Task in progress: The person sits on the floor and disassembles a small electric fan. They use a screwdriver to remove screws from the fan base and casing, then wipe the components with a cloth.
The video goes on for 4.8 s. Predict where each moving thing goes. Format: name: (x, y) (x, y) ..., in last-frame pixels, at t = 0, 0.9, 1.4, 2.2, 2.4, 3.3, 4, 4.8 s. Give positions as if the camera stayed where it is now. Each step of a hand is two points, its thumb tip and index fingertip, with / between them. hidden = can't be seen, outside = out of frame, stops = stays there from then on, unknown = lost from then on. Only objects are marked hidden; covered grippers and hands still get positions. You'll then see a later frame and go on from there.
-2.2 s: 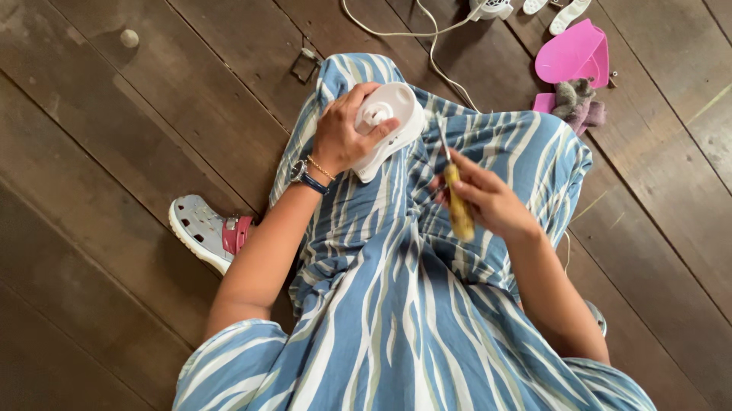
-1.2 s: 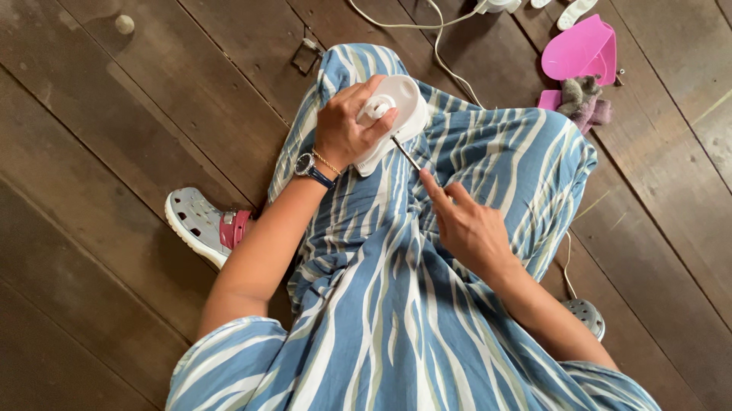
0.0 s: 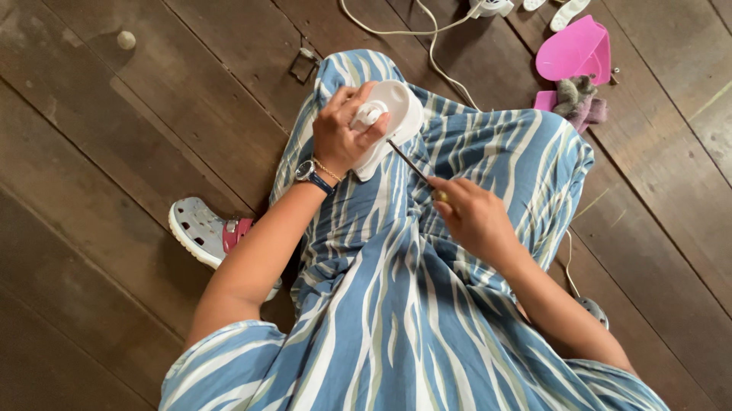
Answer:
right hand: (440, 208)/(432, 181) (441, 200)/(424, 190) (429, 209)/(419, 179) (424, 214)/(424, 191) (434, 210)/(426, 184) (436, 190)/(420, 181) (437, 208)/(420, 169) (437, 193)/(419, 171)

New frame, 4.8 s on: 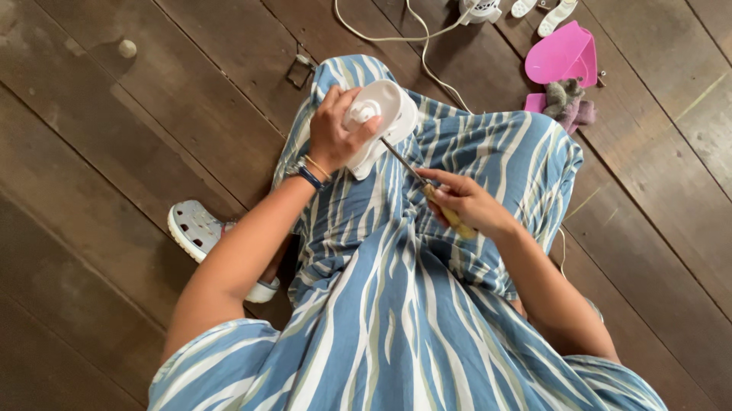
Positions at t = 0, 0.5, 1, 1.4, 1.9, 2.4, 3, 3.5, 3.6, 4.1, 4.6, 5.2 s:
white plastic fan clip base: (381, 122) (387, 130) (411, 132) (441, 107) (476, 93) (485, 86) (572, 86) (634, 144) (628, 144) (626, 140) (635, 136) (635, 136)
yellow-handled screwdriver: (429, 187) (469, 138) (477, 120) (524, 105) (583, 58) (609, 27) outside outside outside (730, 151) (711, 33) (565, 18)
left hand: (380, 120)/(361, 89) (392, 159)/(379, 115) (419, 156)/(406, 99) (431, 115)/(411, 59) (461, 78)/(454, 75) (461, 63)/(463, 66) (542, 63)/(549, 52) (607, 126)/(620, 115) (596, 127)/(609, 116) (586, 115)/(598, 101) (502, 7)/outside (488, 5)/(484, 1)
right hand: (433, 190)/(415, 170) (459, 139)/(452, 128) (453, 121)/(449, 108) (495, 97)/(482, 94) (526, 75)/(521, 78) (540, 60)/(531, 69) (644, 79)/(628, 87) (691, 150)/(669, 162) (683, 150)/(661, 161) (679, 155)/(673, 163) (606, 75)/(594, 78) (508, 58)/(518, 58)

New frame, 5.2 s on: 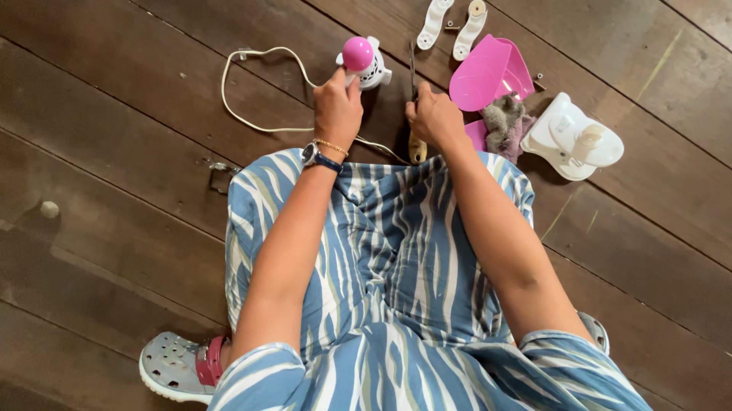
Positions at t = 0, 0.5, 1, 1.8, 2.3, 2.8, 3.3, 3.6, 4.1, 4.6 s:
yellow-handled screwdriver: (415, 103) (313, 45) stops
white fan motor with pink cap and cord: (363, 64) (362, 95) (376, 107) (357, 99) (341, 83) (327, 72) (330, 74) (336, 74) stops
grey and purple cloth: (507, 123) (508, 121) (507, 135) (408, 88) (385, 84) (368, 92) (359, 90) (352, 100) stops
left hand: (359, 77)/(355, 72) (351, 109)/(347, 106) (366, 123)/(347, 90) (338, 89)/(356, 96) (312, 81)/(327, 77) (311, 76)/(310, 60) (310, 80)/(313, 66) (317, 72)/(326, 66) (328, 75)/(336, 73) (326, 80)/(331, 75)
right hand: (412, 103)/(424, 96) (479, 108)/(508, 93) (523, 103)/(526, 104) (433, 50)/(418, 39) (406, 61)/(394, 52) (353, 97)/(352, 81) (346, 96)/(340, 82) (346, 106)/(335, 93) stops

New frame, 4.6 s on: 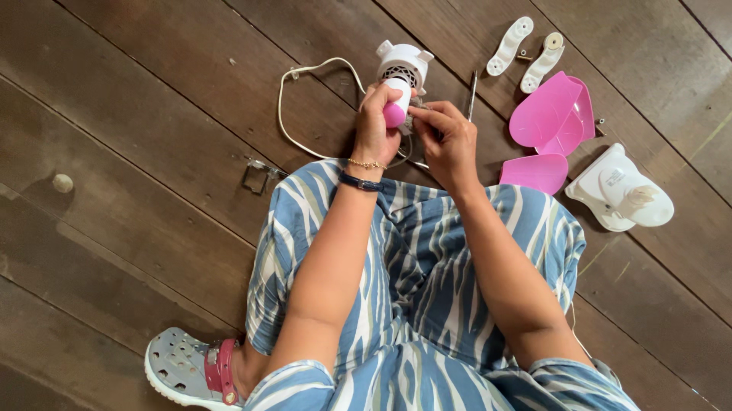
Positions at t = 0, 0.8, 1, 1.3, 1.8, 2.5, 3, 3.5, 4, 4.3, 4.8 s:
white fan motor with pink cap and cord: (398, 83) (395, 86) (397, 82) (390, 82) (387, 78) (419, 91) (414, 90) (405, 83) (430, 77) (417, 94) (400, 92)
grey and purple cloth: (419, 116) (416, 122) (416, 120) (413, 123) (430, 129) (443, 119) (437, 116) (436, 118) (470, 102) (460, 111) (466, 112)
left hand: (391, 91)/(396, 85) (385, 90)/(398, 86) (384, 88)/(399, 84) (380, 87)/(398, 83) (371, 87)/(387, 80) (395, 94)/(413, 84) (386, 89)/(410, 85) (389, 81)/(405, 78) (399, 82)/(396, 86) (396, 78)/(388, 59) (380, 81)/(395, 75)
right hand: (416, 122)/(411, 107) (412, 125)/(408, 113) (413, 125)/(410, 114) (409, 127)/(405, 117) (428, 121)/(423, 114) (429, 112)/(427, 118) (437, 112)/(431, 112) (425, 117)/(437, 105) (458, 100)/(455, 96) (457, 105)/(445, 102) (471, 91)/(461, 93)

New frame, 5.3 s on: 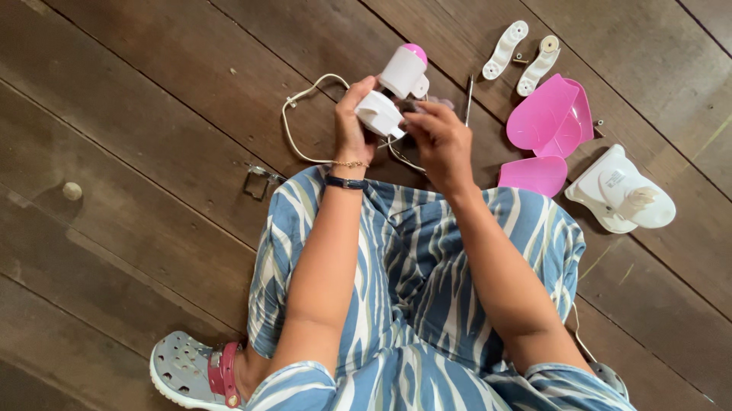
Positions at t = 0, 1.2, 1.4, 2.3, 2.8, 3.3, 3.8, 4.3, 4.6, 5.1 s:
white fan motor with pink cap and cord: (392, 91) (416, 124) (418, 125) (410, 113) (408, 110) (416, 118) (415, 116) (412, 117) (404, 143) (419, 153)
grey and purple cloth: (428, 108) (467, 110) (459, 101) (462, 107) (454, 107) (454, 113) (453, 118) (449, 122) (468, 121) (432, 120)
left hand: (366, 81)/(386, 77) (411, 115)/(421, 107) (411, 114)/(422, 107) (397, 97)/(409, 105) (399, 97)/(407, 96) (406, 104)/(416, 97) (404, 103)/(414, 97) (405, 107)/(412, 98) (403, 142)/(405, 124) (427, 167)/(419, 136)
right hand: (414, 122)/(413, 113) (488, 90)/(467, 80) (454, 109)/(452, 80) (440, 119)/(460, 94) (455, 105)/(459, 83) (459, 87)/(458, 91) (448, 102)/(450, 100) (447, 116)/(447, 106) (492, 91)/(474, 96) (446, 109)/(432, 95)

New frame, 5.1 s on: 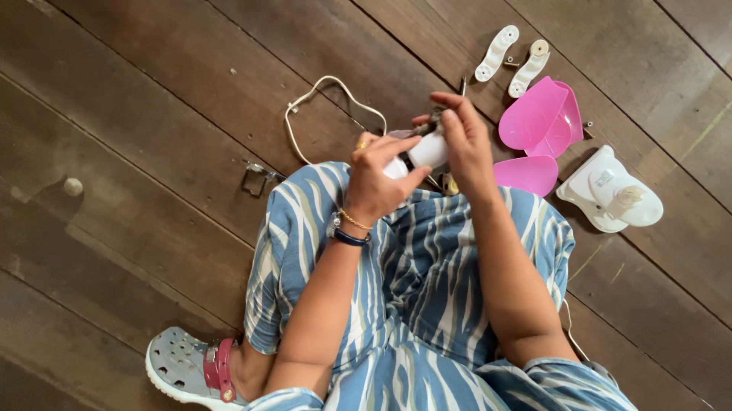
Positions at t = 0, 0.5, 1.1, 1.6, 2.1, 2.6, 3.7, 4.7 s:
white fan motor with pink cap and cord: (416, 156) (408, 140) (403, 149) (406, 150) (414, 147) (399, 147) (396, 139) (385, 119)
grey and purple cloth: (430, 123) (438, 130) (414, 130) (414, 128) (415, 113) (414, 115) (435, 120) (447, 113)
left hand: (424, 170)/(417, 139) (415, 156)/(409, 130) (411, 152)/(405, 124) (412, 149)/(407, 129) (418, 160)/(408, 135) (414, 156)/(387, 127) (386, 133)/(371, 124) (370, 110)/(363, 111)
right hand: (443, 113)/(430, 100) (428, 141)/(443, 100) (418, 128)/(411, 119) (418, 132)/(410, 122) (429, 115)/(420, 105) (418, 128)/(410, 120) (420, 138)/(419, 119) (427, 119)/(427, 118)

